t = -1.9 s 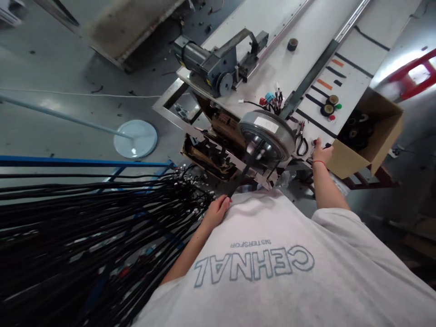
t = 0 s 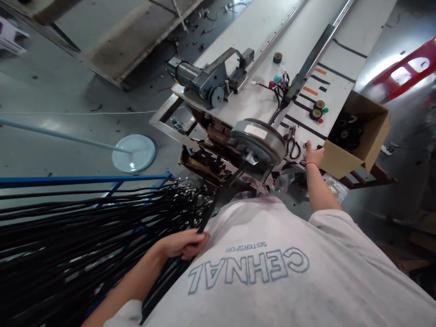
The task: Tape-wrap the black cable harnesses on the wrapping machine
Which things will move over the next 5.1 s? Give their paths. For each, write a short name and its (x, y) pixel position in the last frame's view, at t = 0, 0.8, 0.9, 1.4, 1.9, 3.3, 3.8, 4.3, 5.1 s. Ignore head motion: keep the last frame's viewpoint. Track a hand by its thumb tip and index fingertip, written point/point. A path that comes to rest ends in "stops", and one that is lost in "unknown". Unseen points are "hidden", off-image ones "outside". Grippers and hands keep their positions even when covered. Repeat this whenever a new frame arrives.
black cable harness: (223, 189) (240, 171) (240, 174) (245, 168) (239, 173) (246, 166) (246, 161) (258, 122) (261, 122)
black-handled scissors: (292, 144) (292, 144) (292, 144) (292, 144) (292, 144) (292, 144) (289, 140) (295, 170) (304, 160)
left hand: (204, 233)/(197, 242) (232, 196)/(231, 204) (234, 192)/(233, 200) (246, 175)/(244, 182) (237, 195)/(234, 198) (250, 158)/(246, 164) (250, 163)/(242, 163) (230, 154)/(223, 150) (229, 160)/(225, 165)

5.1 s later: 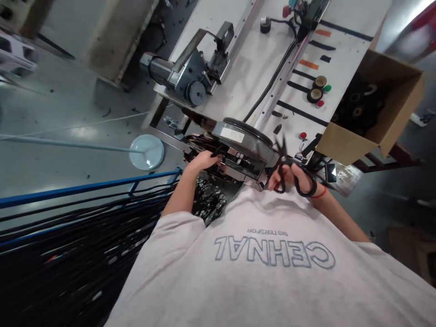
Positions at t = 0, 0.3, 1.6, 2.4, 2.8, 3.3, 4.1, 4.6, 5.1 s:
black cable harness: (251, 113) (236, 161) hidden (231, 153) (235, 161) (232, 161) (237, 161) (236, 173) (239, 160)
black-handled scissors: (284, 165) (292, 144) (285, 137) stops
left hand: (221, 158)/(218, 164) (232, 159)/(243, 165) unknown
right hand: (290, 165)/(281, 184) (286, 151)/(293, 155) (316, 101)/(325, 95) (235, 158)/(231, 150) (237, 155)/(234, 156) (244, 172)/(244, 173) (313, 126)/(321, 133) stops

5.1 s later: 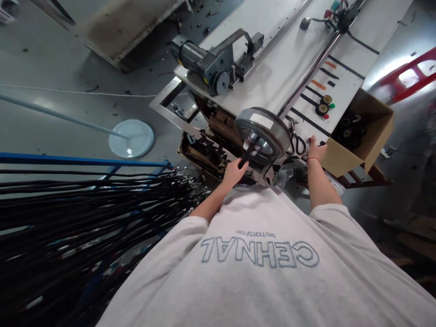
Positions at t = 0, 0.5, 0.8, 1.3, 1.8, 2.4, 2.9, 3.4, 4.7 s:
black cable harness: (246, 156) (237, 171) (235, 175) (241, 166) (245, 156) (243, 162) (242, 161) (246, 152) (242, 163)
left hand: (247, 163)/(245, 167) (222, 193)/(221, 196) (219, 199)/(216, 205) (233, 182)/(230, 188) (241, 166)/(242, 171) (239, 166)/(246, 175) (240, 170)/(243, 167) (247, 158)/(245, 157) (240, 171)/(239, 176)

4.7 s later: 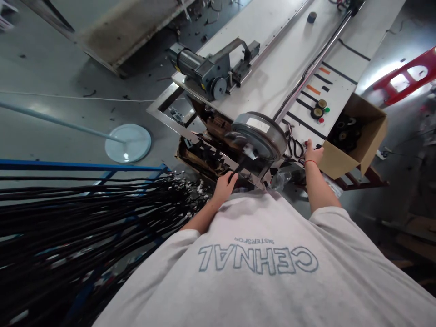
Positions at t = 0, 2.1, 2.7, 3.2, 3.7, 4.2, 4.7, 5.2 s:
black cable harness: (240, 166) (255, 163) (248, 160) (246, 159) (247, 162) (248, 161) (249, 160) (238, 152)
left hand: (237, 174)/(237, 179) (265, 169)/(263, 177) (256, 163)/(251, 163) (251, 160)/(245, 157) (254, 163)/(248, 159) (256, 171)/(253, 168) (257, 166)/(255, 168) (242, 152)/(235, 149)

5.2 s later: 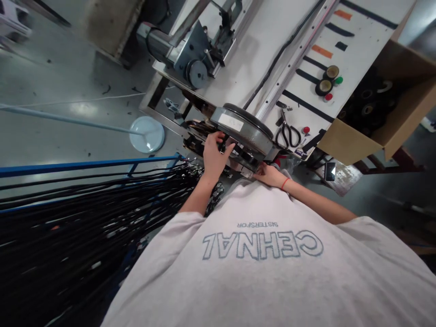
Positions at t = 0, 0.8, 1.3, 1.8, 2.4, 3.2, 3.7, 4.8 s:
black cable harness: (228, 145) (246, 157) (241, 149) (243, 153) (240, 145) (237, 148) (234, 139) (235, 154)
left hand: (232, 145)/(225, 142) (255, 163)/(252, 164) (245, 144)/(245, 152) (247, 145)/(247, 150) (246, 150)/(239, 152) (231, 152)/(231, 154) (226, 129)/(232, 140) (229, 164)/(233, 169)
right hand: (253, 175)/(255, 171) (260, 165)/(261, 166) (247, 171)/(243, 171) (247, 161)/(240, 154) (249, 167)/(243, 161) (230, 154)/(240, 152) (241, 153)/(252, 165) unknown

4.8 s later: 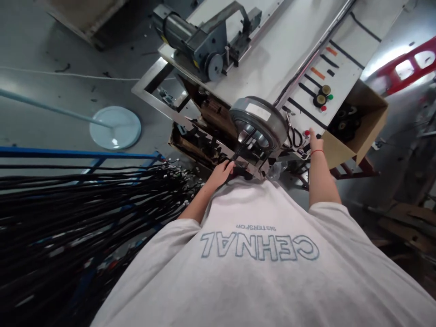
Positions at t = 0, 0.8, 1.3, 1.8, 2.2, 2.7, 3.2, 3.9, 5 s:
black cable harness: (238, 152) (240, 153) (243, 146) (238, 155) (235, 158) (225, 160) (224, 158) (234, 146) (239, 152)
left hand: (233, 161)/(234, 167) (232, 163)/(233, 167) (239, 153)/(240, 160) (233, 175)/(231, 176) (230, 175)/(228, 179) (225, 176)/(221, 187) (223, 171)/(219, 181) (234, 153)/(233, 158) (240, 162)/(235, 163)

